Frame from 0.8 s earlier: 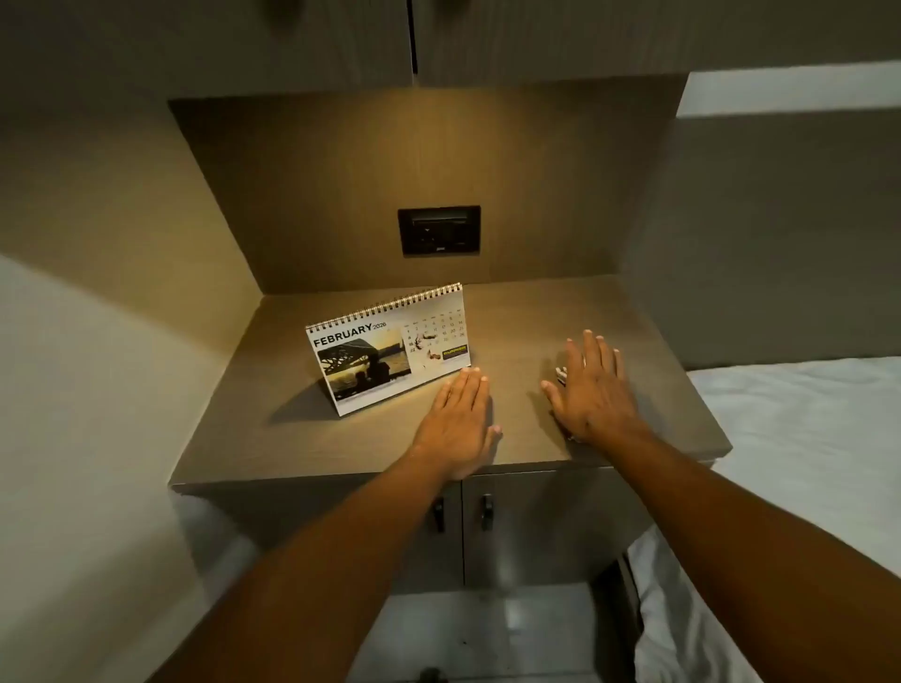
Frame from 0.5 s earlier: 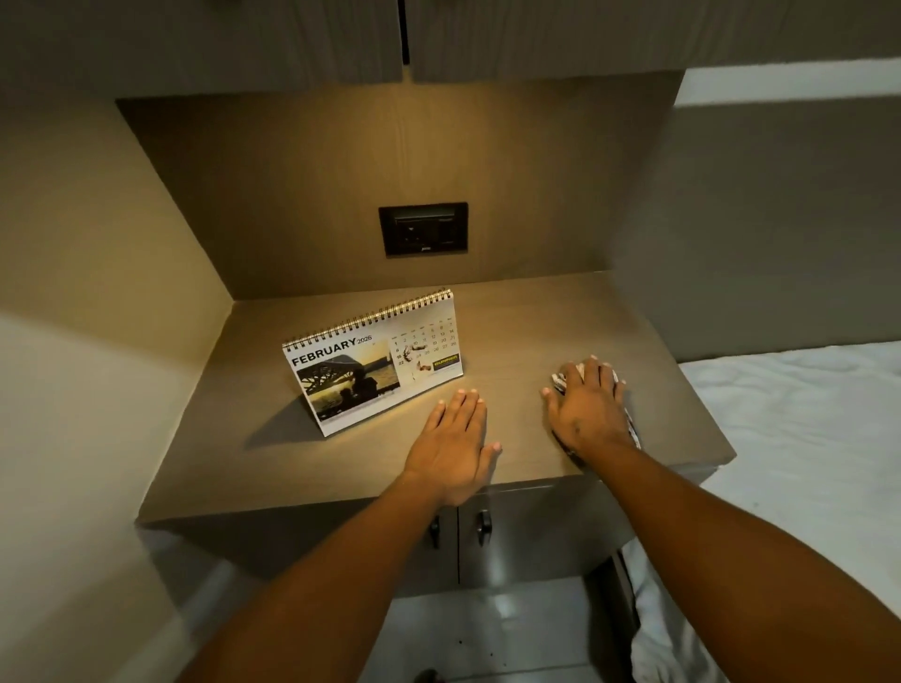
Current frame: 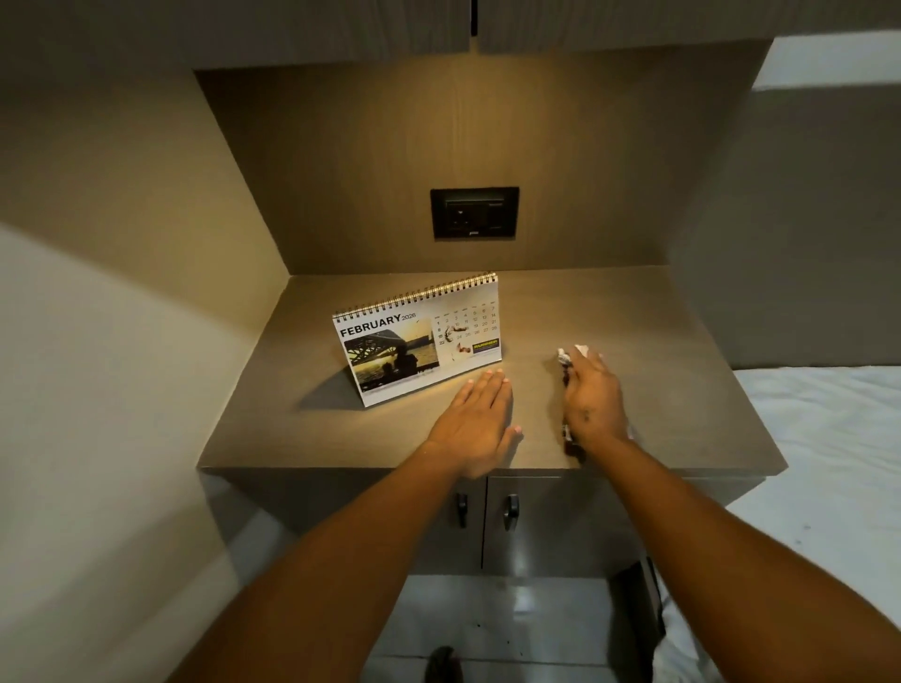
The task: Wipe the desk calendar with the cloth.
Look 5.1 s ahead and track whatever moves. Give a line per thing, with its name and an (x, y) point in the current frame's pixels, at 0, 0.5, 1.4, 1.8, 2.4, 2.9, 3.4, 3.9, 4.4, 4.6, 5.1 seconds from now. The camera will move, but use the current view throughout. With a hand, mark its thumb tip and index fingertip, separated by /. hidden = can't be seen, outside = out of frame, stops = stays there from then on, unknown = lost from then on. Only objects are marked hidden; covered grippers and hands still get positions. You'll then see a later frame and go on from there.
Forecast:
white spiral-bound desk calendar: (424, 339) (424, 339) (416, 329) (414, 327) stops
checkered cloth: (577, 394) (476, 344) (445, 329) (439, 331) (451, 324) (435, 333) (416, 337) (411, 338) (401, 344) (427, 329) (407, 333)
left hand: (521, 422)/(507, 375) (433, 308)/(431, 244) (429, 300)/(432, 288) (429, 297)/(430, 287) (425, 298)/(438, 271) stops
right hand: (575, 373)/(572, 349) (491, 323)/(513, 307) (448, 331)/(471, 306) (445, 336)/(464, 307) (457, 333)/(474, 307) (443, 341)/(461, 316) (428, 346)/(443, 322) (423, 351)/(439, 323) (414, 356)/(430, 327) (448, 336)/(463, 314) (424, 342)/(439, 319)

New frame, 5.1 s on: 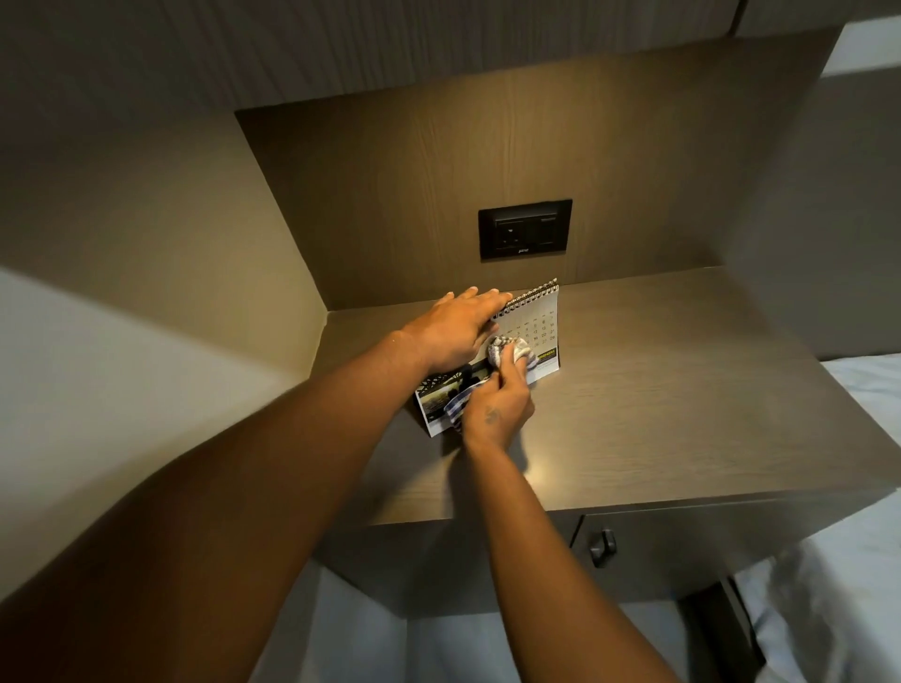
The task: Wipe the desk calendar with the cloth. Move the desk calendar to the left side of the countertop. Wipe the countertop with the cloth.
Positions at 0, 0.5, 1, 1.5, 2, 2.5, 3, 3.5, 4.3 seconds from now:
white spiral-bound desk calendar: (487, 358) (489, 360) (490, 359) (491, 362) (489, 362) (408, 358) (371, 347) stops
checkered cloth: (494, 368) (513, 353) (528, 341) (614, 401) (587, 432) (587, 432) (587, 432) (587, 432) (710, 387)
left hand: (493, 325)/(506, 290) (495, 324)/(508, 291) (495, 323)/(508, 290) (493, 327)/(505, 291) (439, 306)/(401, 334) (339, 314)/(339, 332) (297, 317)/(307, 324) (457, 348)/(423, 317) (564, 429)/(534, 392)
right hand: (497, 373)/(508, 347) (517, 355)/(528, 330) (527, 344)/(538, 317) (579, 403)/(576, 366) (553, 256)/(554, 299) (462, 293)/(471, 307) (417, 288)/(431, 299) (515, 330)/(540, 321) (671, 408)/(669, 361)

